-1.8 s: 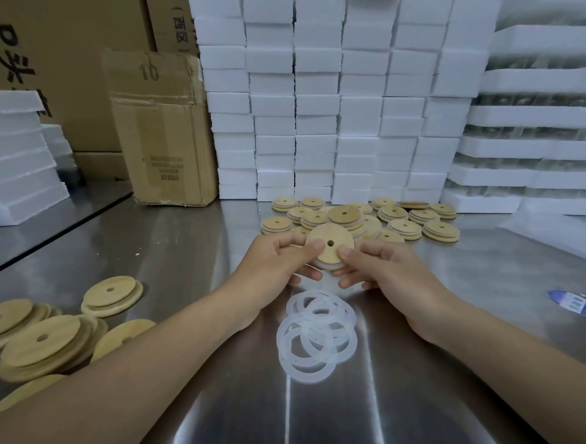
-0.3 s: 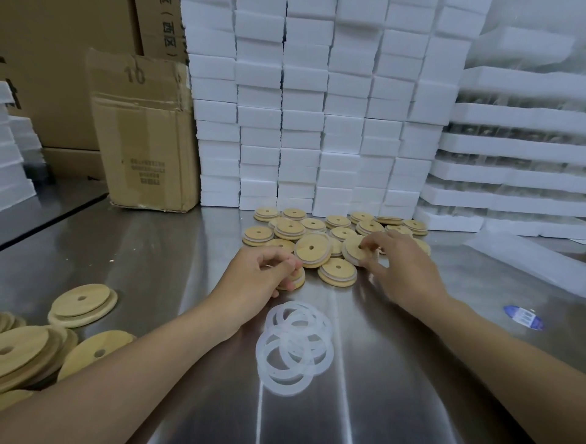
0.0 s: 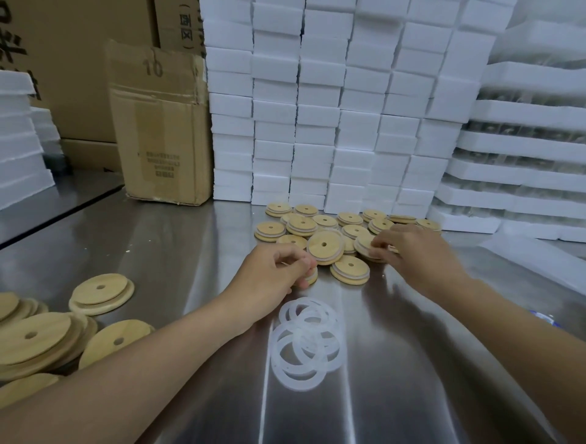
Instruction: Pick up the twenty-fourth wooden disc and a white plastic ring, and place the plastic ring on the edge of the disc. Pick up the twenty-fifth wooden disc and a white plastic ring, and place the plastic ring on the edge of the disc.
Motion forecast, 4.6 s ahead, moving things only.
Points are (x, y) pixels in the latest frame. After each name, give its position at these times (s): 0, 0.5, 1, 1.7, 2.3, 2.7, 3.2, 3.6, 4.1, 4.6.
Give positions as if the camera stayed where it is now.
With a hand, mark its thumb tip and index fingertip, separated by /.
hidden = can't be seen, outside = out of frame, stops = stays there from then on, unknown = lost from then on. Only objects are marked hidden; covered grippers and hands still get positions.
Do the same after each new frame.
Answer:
wooden disc with center hole: (101, 293) (101, 293) (101, 293) (101, 293) (269, 260) (293, 269) (314, 265) (321, 280) (322, 279) (317, 278)
white plastic ring: hidden hidden hidden (310, 314) (311, 317) (333, 292) (323, 279) (317, 278) (317, 275) (312, 273)
left hand: (307, 258)/(315, 266) (308, 261)/(314, 271) (265, 246)/(271, 242) (234, 292)/(232, 263) (287, 275)/(278, 239) (301, 262)/(298, 256) (304, 264)/(306, 240) (313, 270)/(322, 248) (307, 261)/(322, 247) (301, 260)/(315, 250)
right hand: (369, 247)/(374, 248) (373, 247)/(373, 248) (367, 258)/(370, 260) (319, 301)/(315, 294) (320, 304)/(318, 302) (340, 275)/(342, 275) (328, 265)/(331, 267) (326, 259)/(326, 258) (331, 257)/(329, 258) (332, 261)/(329, 261)

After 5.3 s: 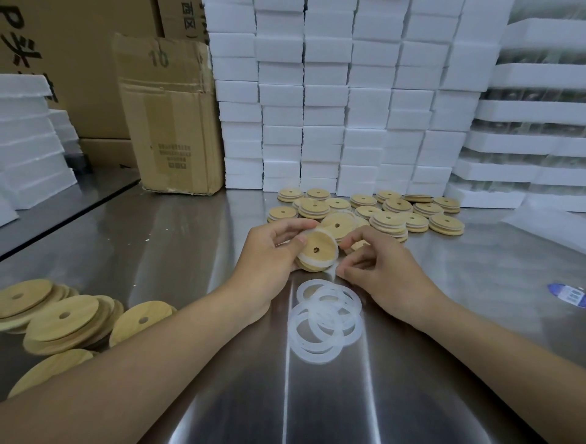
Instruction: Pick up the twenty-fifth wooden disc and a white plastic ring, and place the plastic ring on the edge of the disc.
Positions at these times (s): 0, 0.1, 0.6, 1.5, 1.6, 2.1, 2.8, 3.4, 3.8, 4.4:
wooden disc with center hole: (316, 250) (316, 249) (334, 240) (342, 237) (340, 237) (347, 235) (347, 233) (342, 236) (348, 237) (345, 243)
white plastic ring: (318, 248) (318, 248) (334, 239) (342, 237) (340, 237) (345, 236) (344, 235) (341, 236) (346, 239) (344, 245)
left hand: (302, 238)/(316, 226) (302, 238)/(315, 226) (312, 232)/(311, 228) (319, 239)/(321, 242) (317, 237)/(320, 242) (326, 251)/(323, 257) (330, 257)/(332, 264) (331, 257)/(330, 263) (329, 258)/(328, 270) (321, 244)/(320, 254)
right hand: (340, 270)/(343, 252) (344, 267)/(342, 252) (338, 246)/(339, 236) (349, 237)/(344, 232) (346, 239)/(345, 234) (354, 235)/(348, 234) (350, 235)/(352, 235) (343, 243)/(349, 239) (347, 244)/(341, 238) (337, 253)/(338, 233)

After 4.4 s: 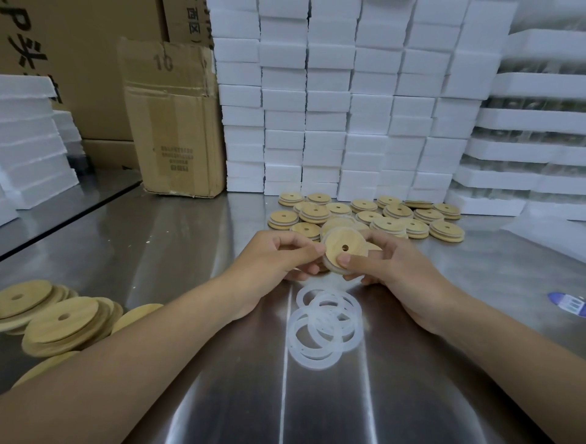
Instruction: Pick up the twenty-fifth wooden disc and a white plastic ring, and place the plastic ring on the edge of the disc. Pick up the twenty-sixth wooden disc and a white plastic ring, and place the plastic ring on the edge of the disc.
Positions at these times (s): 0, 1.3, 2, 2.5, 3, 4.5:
wooden disc with center hole: (345, 249) (387, 232) stops
white plastic ring: (344, 251) (388, 234) stops
wooden disc with center hole: (137, 317) (180, 326) (318, 219) (331, 237) (341, 260) (337, 258)
white plastic ring: hidden (334, 298) (333, 285) (343, 271) (338, 261) (333, 258)
left hand: (321, 249)/(320, 259) (176, 367)/(207, 316) (331, 225)/(321, 211) (321, 244)/(326, 214) (332, 249)/(340, 228) (318, 242)/(332, 229)
right hand: (337, 259)/(338, 239) (354, 263)/(349, 261) (342, 266)/(343, 273) (351, 252)/(345, 251) (350, 244)/(356, 241) (351, 262)/(355, 251)

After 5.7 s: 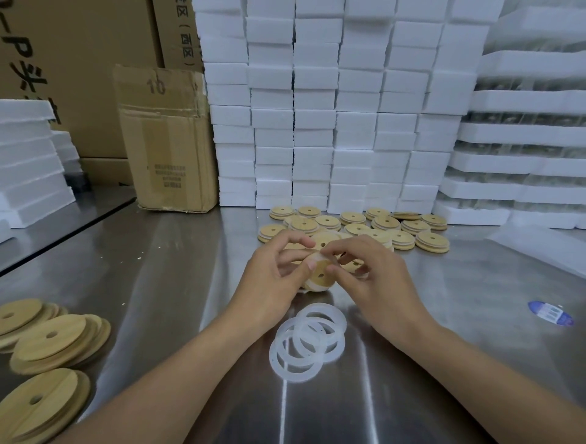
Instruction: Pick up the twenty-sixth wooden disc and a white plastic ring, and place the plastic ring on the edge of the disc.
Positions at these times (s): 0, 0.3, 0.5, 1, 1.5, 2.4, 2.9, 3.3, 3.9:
wooden disc with center hole: (319, 273) (320, 273) (320, 274) (318, 273) (315, 269) (310, 264) (307, 261) (316, 264) (311, 263)
white plastic ring: (318, 272) (319, 272) (320, 273) (318, 274) (315, 269) (312, 262) stops
left hand: (315, 259)/(314, 248) (318, 264)/(315, 253) (321, 263)/(320, 252) (311, 260)/(324, 255) (304, 254)/(316, 251) (298, 248)/(307, 235) (293, 245)/(304, 232) (300, 250)/(321, 244) (296, 247)/(314, 235)
right hand: (328, 267)/(323, 253) (330, 270)/(333, 261) (329, 271)/(335, 266) (326, 264)/(338, 269) (325, 266)/(342, 291) (326, 269)/(332, 283) (326, 273)/(329, 286) (334, 267)/(340, 281) (328, 274)/(336, 287)

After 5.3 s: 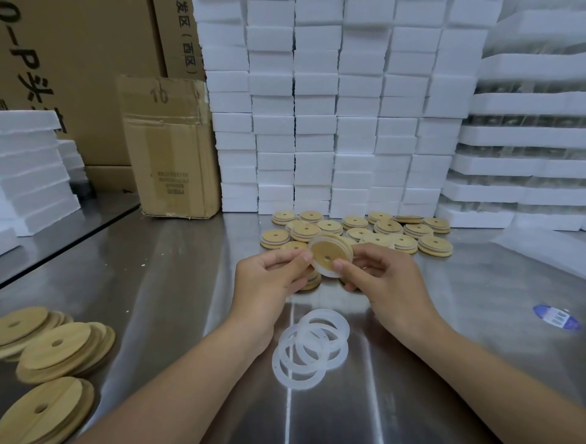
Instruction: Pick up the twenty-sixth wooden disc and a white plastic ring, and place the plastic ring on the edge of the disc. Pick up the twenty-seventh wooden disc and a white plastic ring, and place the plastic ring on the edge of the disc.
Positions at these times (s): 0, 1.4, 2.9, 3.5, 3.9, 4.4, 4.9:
wooden disc with center hole: (330, 256) (330, 259) (355, 275) (350, 272) stops
white plastic ring: (330, 257) (329, 260) (355, 277) (350, 275) stops
wooden disc with center hole: (57, 347) (57, 347) (57, 347) (169, 301) (214, 283) (295, 267) (303, 272)
left hand: (308, 254)/(306, 254) (321, 275)/(322, 282) (156, 153)/(177, 150) (230, 313)/(233, 292) (219, 288)/(229, 265) (300, 248)/(286, 256) (292, 262)/(303, 250)
right hand: (335, 262)/(334, 255) (338, 263)/(338, 262) (354, 261)/(369, 238) (349, 272)/(352, 271) (336, 314)/(330, 305) (337, 302)/(339, 298) (327, 309)/(328, 314)

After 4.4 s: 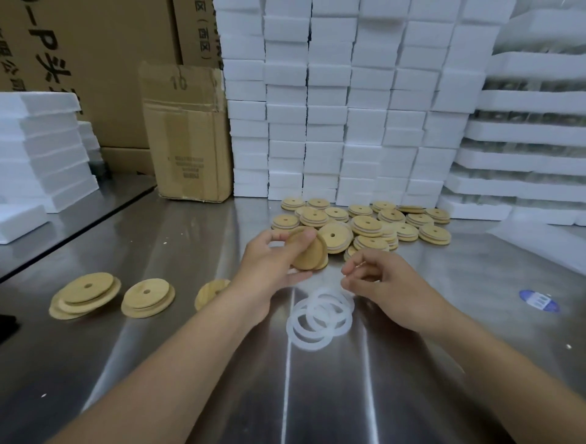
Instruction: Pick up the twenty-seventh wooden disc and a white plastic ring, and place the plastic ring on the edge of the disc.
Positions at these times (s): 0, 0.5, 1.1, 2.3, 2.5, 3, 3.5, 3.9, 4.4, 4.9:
wooden disc with center hole: (307, 249) (313, 253) (337, 268) (334, 253) (328, 245) (332, 250) (339, 251) (346, 244) (348, 239) (353, 244)
white plastic ring: (331, 306) (329, 302) (337, 267) (335, 250) (330, 244) (333, 248) (339, 250) (344, 243) (344, 242) (349, 245)
left hand: (312, 232)/(299, 239) (304, 244)/(314, 234) (333, 261)/(345, 249) (323, 242)/(330, 225) (315, 235)/(321, 220) (320, 236)/(321, 222) (324, 250)/(316, 254) (325, 248)/(323, 253) (333, 260)/(333, 270) (335, 264)/(336, 273)
right hand: (343, 280)/(346, 277) (334, 286)/(335, 290) (349, 250)/(347, 250) (354, 251)/(358, 248) (350, 255)/(355, 247) (344, 263)/(347, 260) (343, 265)/(344, 258) (354, 255)/(344, 248) (353, 250)/(347, 251) (348, 249)/(336, 253)

